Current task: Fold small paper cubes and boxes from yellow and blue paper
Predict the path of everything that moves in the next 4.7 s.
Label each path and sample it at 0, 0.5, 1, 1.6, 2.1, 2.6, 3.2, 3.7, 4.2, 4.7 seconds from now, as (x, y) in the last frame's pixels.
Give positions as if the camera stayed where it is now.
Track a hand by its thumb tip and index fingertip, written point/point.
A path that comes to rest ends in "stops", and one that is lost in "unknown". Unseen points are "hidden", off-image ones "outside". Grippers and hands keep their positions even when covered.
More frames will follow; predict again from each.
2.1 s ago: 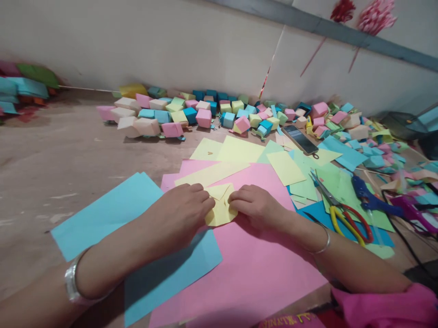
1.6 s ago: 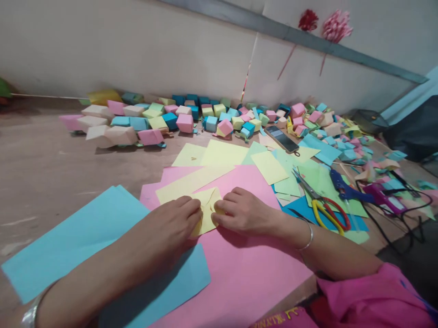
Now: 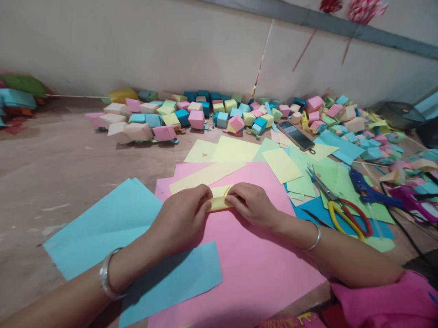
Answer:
small folded yellow paper: (219, 199) (218, 201) (217, 201) (217, 202) (217, 209) (219, 202) (176, 177) (188, 186) (204, 190) (204, 194)
left hand: (207, 201)/(207, 207) (207, 205)/(205, 207) (204, 208)/(203, 205) (206, 209)/(204, 207) (205, 210)/(203, 219) (203, 206)/(206, 213) (194, 182)/(199, 166) (199, 188)/(211, 185) (208, 198)/(227, 191) (209, 203)/(229, 192)
right hand: (228, 196)/(230, 204) (229, 200)/(231, 205) (228, 200)/(234, 205) (223, 201)/(221, 187) (232, 206)/(232, 210) (238, 200)/(236, 206) (198, 207)/(189, 203) (212, 177)/(188, 183) (213, 187)/(216, 184) (211, 184)/(220, 183)

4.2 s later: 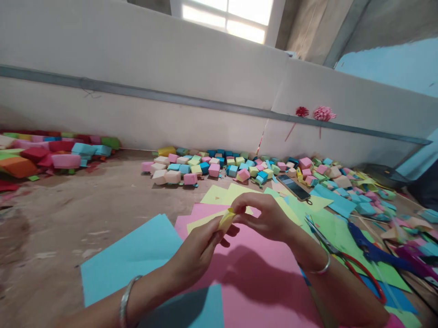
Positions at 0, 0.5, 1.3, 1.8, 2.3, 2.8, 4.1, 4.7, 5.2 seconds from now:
small folded yellow paper: (226, 221) (227, 224) (231, 225) (235, 228) (222, 235) (221, 234) (208, 209) (220, 217) (222, 216)
left hand: (227, 228)/(240, 225) (229, 231)/(242, 226) (228, 233)/(240, 238) (231, 235)/(240, 241) (227, 227)/(227, 232) (222, 224)/(222, 222) (220, 216)/(219, 219) (219, 219)/(223, 216) (218, 221)/(224, 218)
right hand: (233, 218)/(235, 217) (232, 216)/(238, 216) (237, 215)/(238, 222) (240, 213)/(241, 221) (228, 219)/(226, 223) (224, 223)/(233, 233) (220, 222)/(219, 227) (238, 212)/(229, 213) (237, 212)/(230, 211)

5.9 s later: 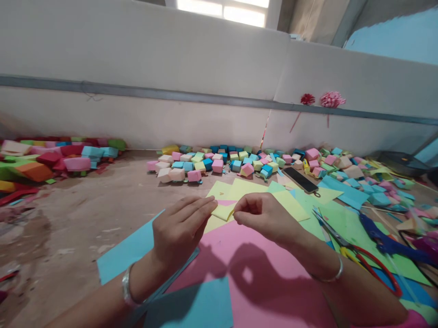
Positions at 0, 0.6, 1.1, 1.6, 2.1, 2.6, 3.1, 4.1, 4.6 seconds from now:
small folded yellow paper: (222, 212) (226, 216) (226, 217) (227, 211) (226, 216) (227, 228) (227, 230) (226, 237) (229, 238)
left hand: (209, 211)/(218, 206) (210, 219)/(228, 211) (211, 222)/(231, 215) (214, 215)/(228, 207) (225, 219)/(227, 230) (231, 229)/(230, 237) (232, 239)/(223, 243) (234, 242)/(222, 245) (232, 248)/(225, 254)
right hand: (237, 218)/(233, 218) (238, 217)/(234, 213) (239, 215)/(237, 215) (242, 207)/(234, 206) (237, 211)/(234, 214) (241, 211)/(229, 214) (243, 213)/(232, 218) (243, 219)/(238, 227) (243, 227)/(240, 233)

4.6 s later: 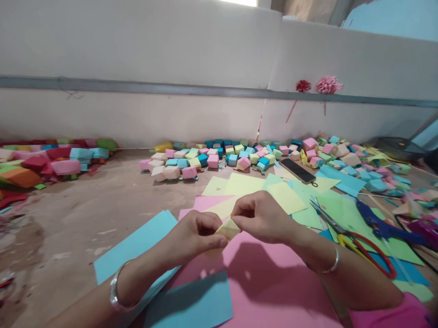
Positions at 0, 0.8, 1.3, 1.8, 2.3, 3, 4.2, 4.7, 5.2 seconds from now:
small folded yellow paper: (224, 234) (219, 234) (220, 217) (229, 232) (236, 230) (230, 233) (235, 234) (235, 229) (233, 223)
left hand: (228, 244)/(221, 250) (225, 220)/(222, 226) (222, 214)/(218, 218) (215, 235)/(223, 236) (224, 240)/(226, 248) (238, 266)/(225, 257) (229, 257)/(221, 258) (221, 238)/(219, 249) (222, 234)/(225, 233)
right hand: (239, 222)/(235, 229) (229, 224)/(232, 233) (233, 203)/(235, 211) (244, 219)/(243, 224) (241, 218)/(244, 223) (248, 239)/(239, 232) (254, 253)/(248, 254) (255, 230)/(257, 237) (243, 228)/(236, 216)

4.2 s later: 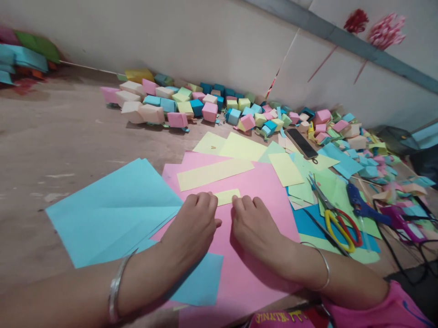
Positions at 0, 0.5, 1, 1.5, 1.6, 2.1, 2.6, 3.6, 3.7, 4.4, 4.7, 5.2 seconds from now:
small folded yellow paper: (225, 198) (227, 194) (226, 187) (223, 196) (223, 197) (222, 204) (222, 204) (229, 209) (229, 209) (222, 209) (228, 204) (227, 198)
left hand: (216, 219)/(207, 219) (210, 201)/(206, 211) (212, 197)/(215, 196) (212, 194)/(214, 199) (204, 198)/(216, 196) (218, 209)/(214, 200) (218, 213)/(211, 202) (216, 208)/(230, 203) (218, 210)/(227, 209) (192, 218)/(193, 228) (219, 239)/(211, 234) (211, 211)/(215, 215)
right hand: (243, 217)/(236, 217) (249, 197)/(248, 203) (235, 193)/(230, 180) (237, 195)/(232, 197) (238, 197)/(234, 198) (245, 214)/(237, 217) (234, 207)/(231, 206) (254, 195)/(251, 201) (254, 195)/(251, 201) (256, 198)/(250, 203) (256, 197)/(250, 202) (245, 203)/(244, 207)

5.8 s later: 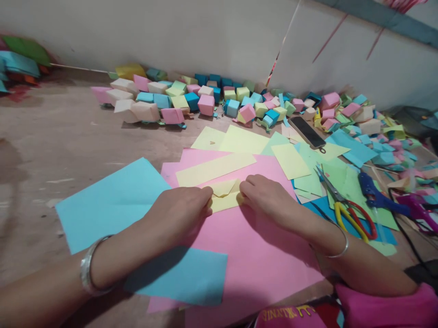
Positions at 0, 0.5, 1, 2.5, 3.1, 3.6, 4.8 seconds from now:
small folded yellow paper: (224, 196) (223, 196) (222, 197) (222, 191) (226, 192) (230, 192) (215, 196)
left hand: (204, 207)/(202, 211) (198, 233)/(203, 238) (188, 241)/(192, 251) (204, 202)/(203, 210) (209, 202)/(210, 200) (211, 201)/(208, 208) (190, 193)/(196, 198)
right hand: (245, 194)/(247, 199) (252, 228)/(246, 226) (260, 220)/(259, 225) (237, 193)/(237, 203) (238, 192)/(241, 191) (263, 216)/(260, 222) (235, 204)/(231, 205)

